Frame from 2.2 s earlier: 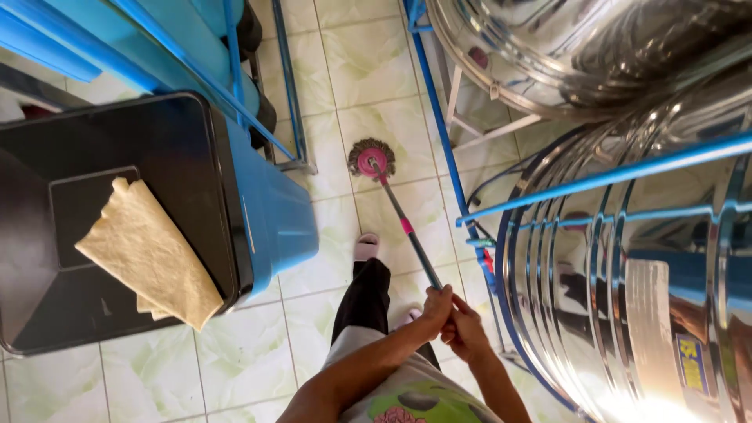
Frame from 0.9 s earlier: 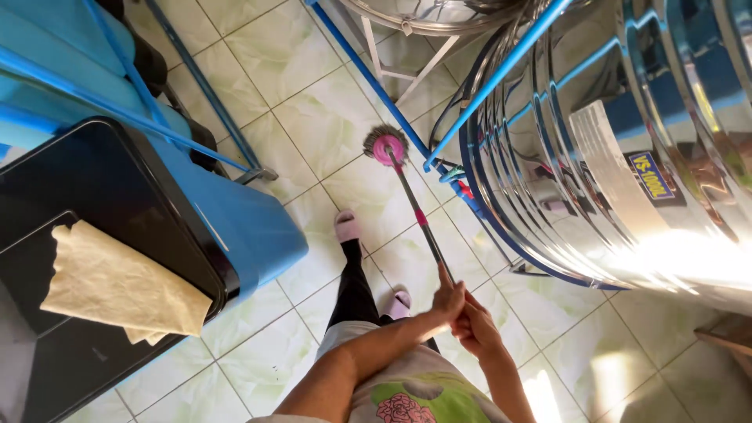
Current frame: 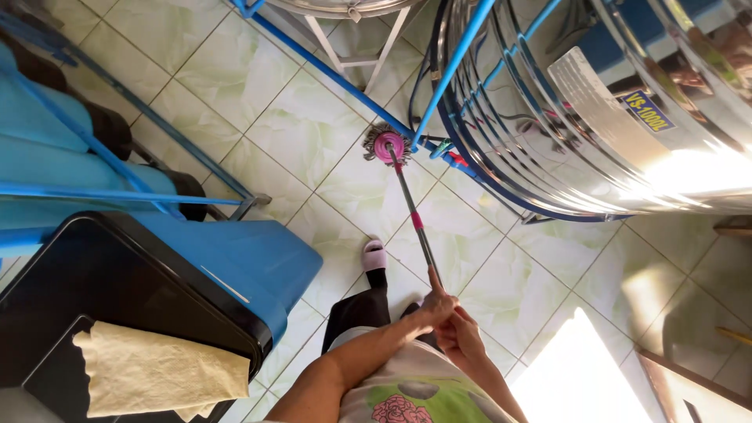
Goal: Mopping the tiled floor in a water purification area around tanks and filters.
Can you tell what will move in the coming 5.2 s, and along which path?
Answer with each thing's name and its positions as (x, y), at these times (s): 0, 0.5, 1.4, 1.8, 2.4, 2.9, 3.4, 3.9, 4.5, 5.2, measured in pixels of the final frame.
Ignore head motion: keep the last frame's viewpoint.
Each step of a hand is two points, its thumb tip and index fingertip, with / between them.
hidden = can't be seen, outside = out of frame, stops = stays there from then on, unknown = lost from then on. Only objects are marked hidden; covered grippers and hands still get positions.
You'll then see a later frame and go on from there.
pink spin mop: (416, 220) (422, 251) (460, 271) (457, 332) (397, 228) (407, 281) (356, 250) (355, 270) (438, 350) (387, 416)
left hand: (457, 300)/(425, 268) (449, 319)/(419, 285) (462, 339)/(440, 306) (505, 398)/(466, 371) (436, 271)/(413, 254) (468, 321)/(442, 311) (415, 271)/(393, 268) (415, 299)/(388, 294) (485, 360)/(472, 358) outside
right hand: (449, 310)/(451, 312) (442, 331)/(439, 332) (451, 356)/(454, 358) outside/(498, 409) (432, 292)/(427, 281) (473, 346)/(463, 338) (417, 291)/(410, 293) (423, 336)/(412, 309) outside outside

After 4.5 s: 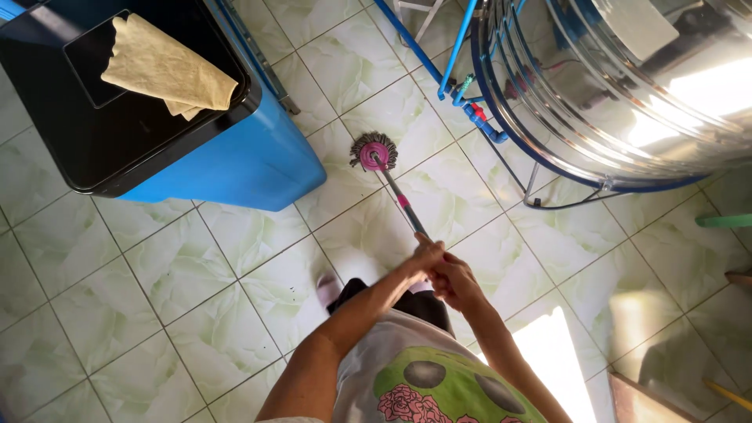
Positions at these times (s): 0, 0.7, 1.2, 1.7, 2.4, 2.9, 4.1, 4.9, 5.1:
pink spin mop: (403, 201) (337, 257) (315, 264) (402, 181) (414, 243) (412, 281) (597, 264) (719, 306) (750, 291)
left hand: (445, 242)/(434, 246) (325, 333)/(320, 332) (278, 325)/(284, 313) (366, 234)/(370, 215) (357, 272)/(373, 253) (359, 325)/(363, 324) (564, 296)/(560, 302) (695, 360)/(688, 363) (729, 343)/(722, 347)
right hand: (435, 261)/(430, 258) (320, 292)/(322, 296) (297, 285)/(293, 289) (379, 200)/(377, 204) (385, 247)/(382, 249) (374, 290)/(370, 292) (564, 298)/(557, 293) (729, 379)/(713, 370) (747, 358)/(738, 350)

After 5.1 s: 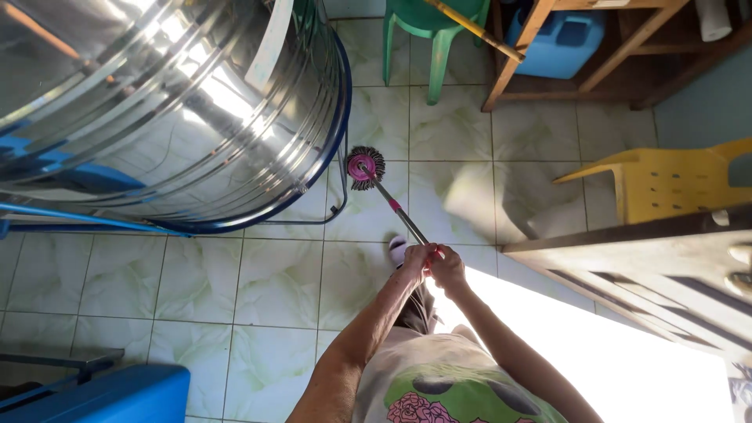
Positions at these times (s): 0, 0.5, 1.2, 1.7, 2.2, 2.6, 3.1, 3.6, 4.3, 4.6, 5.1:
pink spin mop: (395, 204) (376, 123) (441, 157) (429, 117) (426, 80) (452, 164) (473, 195) (439, 158) (469, 319) (426, 341) (477, 408)
left hand: (433, 240)/(433, 248) (411, 169)/(409, 171) (475, 214)/(463, 215) (452, 167)/(449, 164) (439, 130)/(427, 118) (489, 230)/(461, 210) (508, 253)/(477, 236) (455, 197)/(434, 189) (520, 300)/(522, 301) (462, 321)/(457, 325) (534, 379)/(543, 377)
right hand: (431, 253)/(431, 247) (407, 161)/(411, 159) (469, 222)/(467, 217) (452, 175)/(446, 170) (436, 135)/(436, 123) (481, 230)/(473, 236) (499, 254)/(492, 267) (450, 221)/(452, 215) (570, 322)/(553, 316) (496, 343)/(495, 347) (560, 412)/(547, 401)

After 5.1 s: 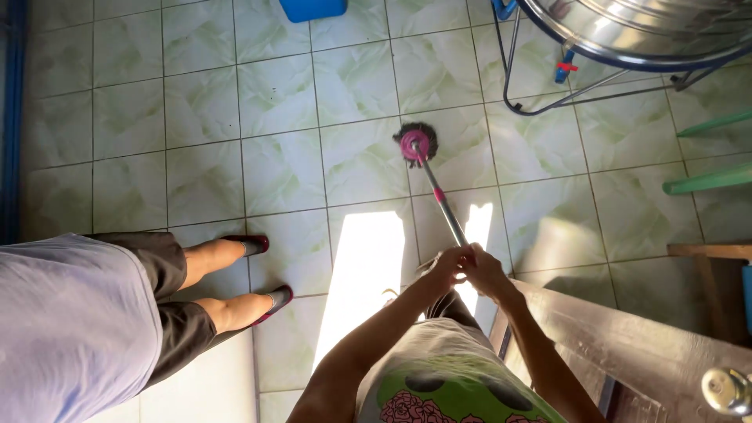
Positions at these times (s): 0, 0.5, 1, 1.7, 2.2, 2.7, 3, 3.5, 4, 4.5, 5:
pink spin mop: (438, 195) (425, 175) (414, 88) outside outside outside outside outside outside outside outside
left hand: (469, 248)/(471, 257) (461, 217)/(478, 229) (437, 112)/(439, 122) outside outside outside outside outside (348, 10)/(351, 10) (350, 2)/(356, 1) outside
right hand: (461, 259)/(463, 251) (465, 227)/(458, 221) (440, 111)/(436, 110) (399, 7)/(396, 5) outside outside outside outside (353, 24)/(354, 37) (362, 32)/(360, 34) (323, 17)/(336, 14)

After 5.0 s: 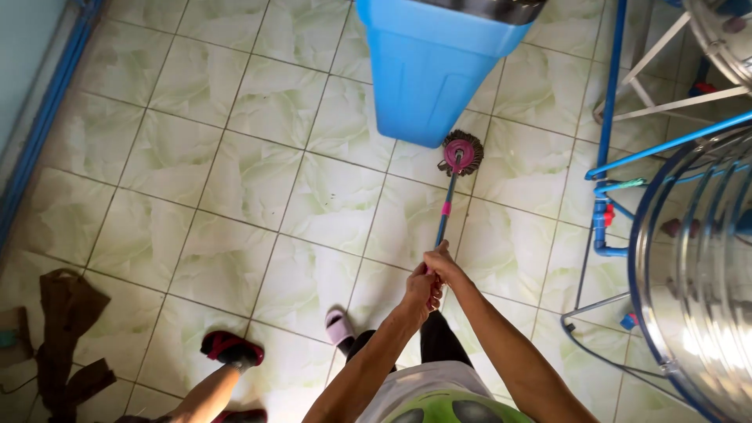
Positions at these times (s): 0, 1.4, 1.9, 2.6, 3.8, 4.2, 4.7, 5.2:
pink spin mop: (447, 208) (300, 166) (272, 105) outside outside outside outside outside
left hand: (433, 269)/(437, 265) (288, 223)/(294, 217) (254, 148)/(257, 140) (276, 40)/(278, 33) outside outside outside outside
right hand: (426, 254)/(440, 247) (308, 213)/(323, 205) (266, 150)/(279, 152) (289, 48)/(300, 54) outside outside outside outside

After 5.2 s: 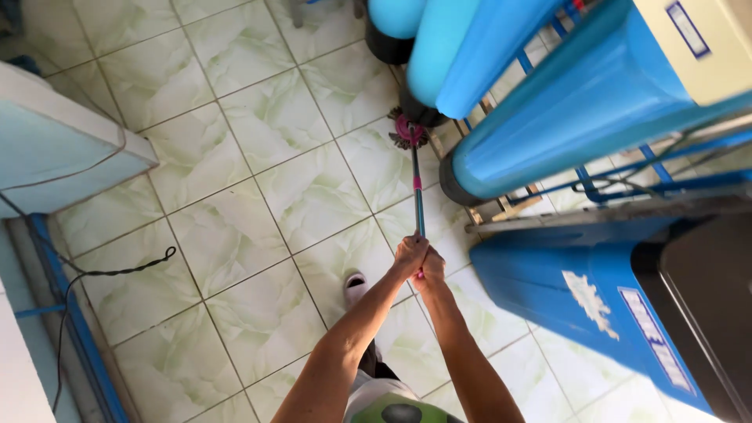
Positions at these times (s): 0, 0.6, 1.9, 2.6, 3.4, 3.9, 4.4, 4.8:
pink spin mop: (417, 183) (433, 283) (358, 190) (366, 203) (301, 64) (294, 122) (326, 57) (318, 56)
left hand: (425, 237)/(423, 238) (412, 352)/(409, 347) (331, 259)/(328, 256) (314, 241)/(312, 243) (274, 122)/(278, 119) (267, 188)/(275, 177) (299, 112)/(301, 110) (290, 113)/(291, 116)
right hand: (424, 240)/(420, 241) (408, 361)/(404, 360) (311, 263)/(314, 257) (292, 231)/(291, 236) (254, 121)/(252, 120) (253, 190)/(249, 189) (282, 111)/(276, 113) (273, 115)/(265, 116)

